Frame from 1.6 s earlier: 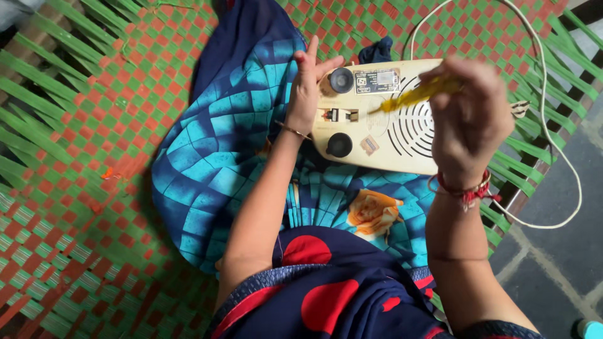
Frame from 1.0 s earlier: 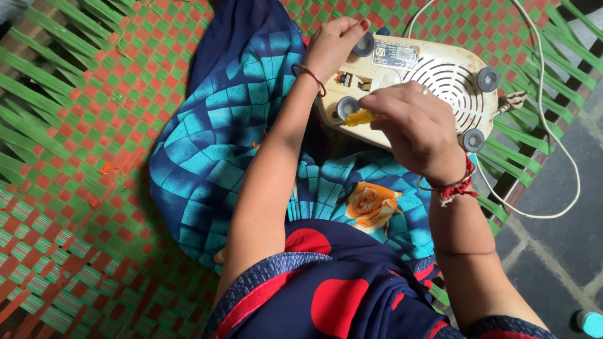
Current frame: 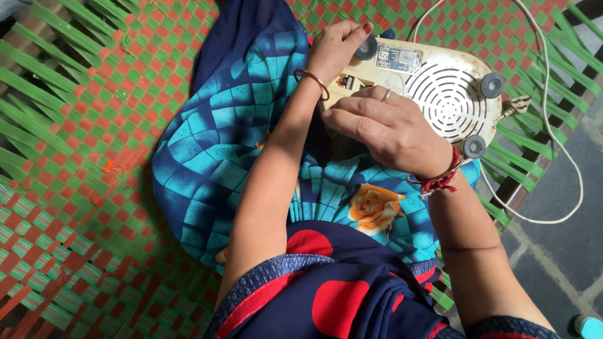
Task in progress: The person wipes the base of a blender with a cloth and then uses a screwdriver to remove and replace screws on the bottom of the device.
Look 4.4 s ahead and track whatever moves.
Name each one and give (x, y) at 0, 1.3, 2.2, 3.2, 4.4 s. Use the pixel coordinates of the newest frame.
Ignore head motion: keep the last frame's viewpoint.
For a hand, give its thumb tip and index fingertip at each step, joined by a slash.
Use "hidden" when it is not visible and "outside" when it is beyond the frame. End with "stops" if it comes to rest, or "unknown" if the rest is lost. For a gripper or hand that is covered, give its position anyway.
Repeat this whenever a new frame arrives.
cream blender base: (412, 99) (391, 99) (409, 100) (403, 103) (388, 98)
yellow screwdriver: hidden hidden (340, 119) hidden (564, 130)
left hand: (369, 26)/(363, 40) (303, 79)/(302, 56) (332, 71)/(330, 48) (325, 76)/(320, 54) (435, 65)/(434, 32)
right hand: (352, 125)/(330, 111) (332, 150)/(311, 129) (348, 130)/(337, 102) (316, 175)/(309, 157) (600, 138)/outside

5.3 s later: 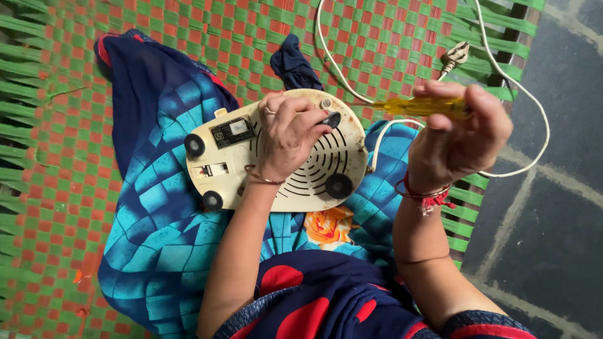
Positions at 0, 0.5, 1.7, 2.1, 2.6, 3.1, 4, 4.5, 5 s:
yellow screwdriver: (419, 106) (370, 111) (352, 117) (359, 115) (353, 112) (353, 114) (347, 116) (345, 116) (335, 117)
left hand: (331, 129)/(325, 112) (339, 135)/(335, 118) (339, 137)/(337, 123) stops
right hand: (442, 119)/(483, 92) (392, 108)/(404, 95) (351, 120)/(374, 107) (364, 110)/(390, 100) (357, 110)/(380, 97) (355, 114)/(381, 102) (347, 121)/(365, 105) (339, 122)/(364, 103) (329, 126)/(345, 106)

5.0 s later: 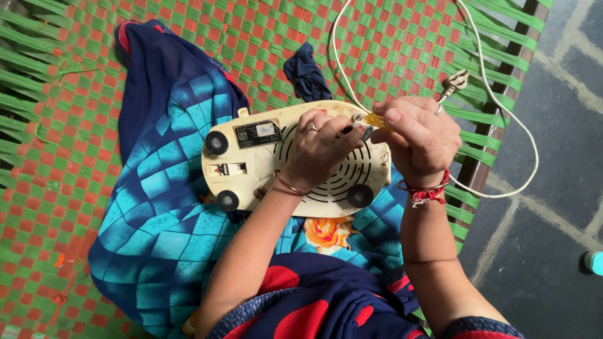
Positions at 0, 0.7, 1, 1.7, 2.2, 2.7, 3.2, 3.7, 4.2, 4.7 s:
cream blender base: (297, 158) (298, 158) (297, 158) (298, 153) (297, 153) (297, 154) (297, 153) (288, 148) (291, 138) (290, 138)
yellow screwdriver: (377, 121) (379, 120) (379, 120) (388, 121) (385, 119) (381, 118) (373, 118) (372, 69) (359, 61) (366, 67)
left hand: (361, 144)/(363, 128) (361, 143)/(363, 129) (361, 144)/(365, 128) (358, 138)/(365, 126) (362, 139)/(364, 126) (359, 139)/(362, 127) (360, 137)/(364, 124) (366, 133)/(324, 64) (367, 116)/(338, 59) (366, 114)/(338, 65)
right hand: (368, 129)/(392, 111) (372, 131)/(398, 112) (373, 132)/(397, 111) (402, 140)/(418, 114) (397, 137)/(414, 112) (384, 130)/(404, 110) (372, 134)/(393, 109) (370, 68)/(392, 42) (361, 65)/(371, 37) (379, 59)/(389, 46)

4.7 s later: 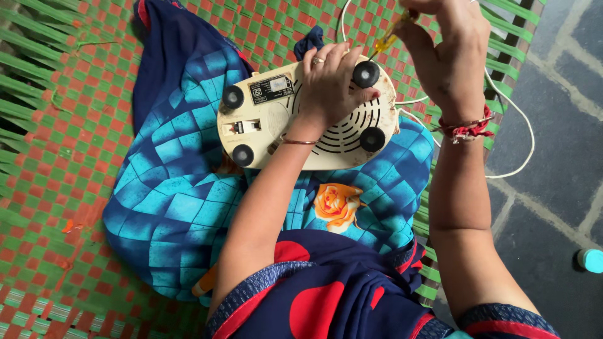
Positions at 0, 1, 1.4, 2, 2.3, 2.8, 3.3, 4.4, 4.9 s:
cream blender base: (307, 115) (309, 116) (308, 115) (308, 116) (309, 115) (307, 117) (297, 104) (303, 92) (307, 90)
yellow screwdriver: (390, 37) (393, 36) (385, 30) (384, 30) (379, 30) (373, 41) (369, 37) (407, 93) (417, 105)
left hand: (380, 95)/(357, 46) (380, 97)/(357, 48) (380, 93)/(357, 46) (379, 93)/(356, 47) (379, 93)/(357, 47) (379, 92)/(351, 40) (247, 89)/(217, 75) (343, 60)/(356, 19) (354, 61)/(365, 28)
right hand: (402, 30)/(414, 14) (404, 13)/(428, 1) (403, 17)/(402, 1) (398, 20)/(407, 2) (397, 22)/(397, 5) (381, 25)/(392, 15) (389, 37)/(403, 19) (416, 95)/(445, 78) (421, 105)/(449, 93)

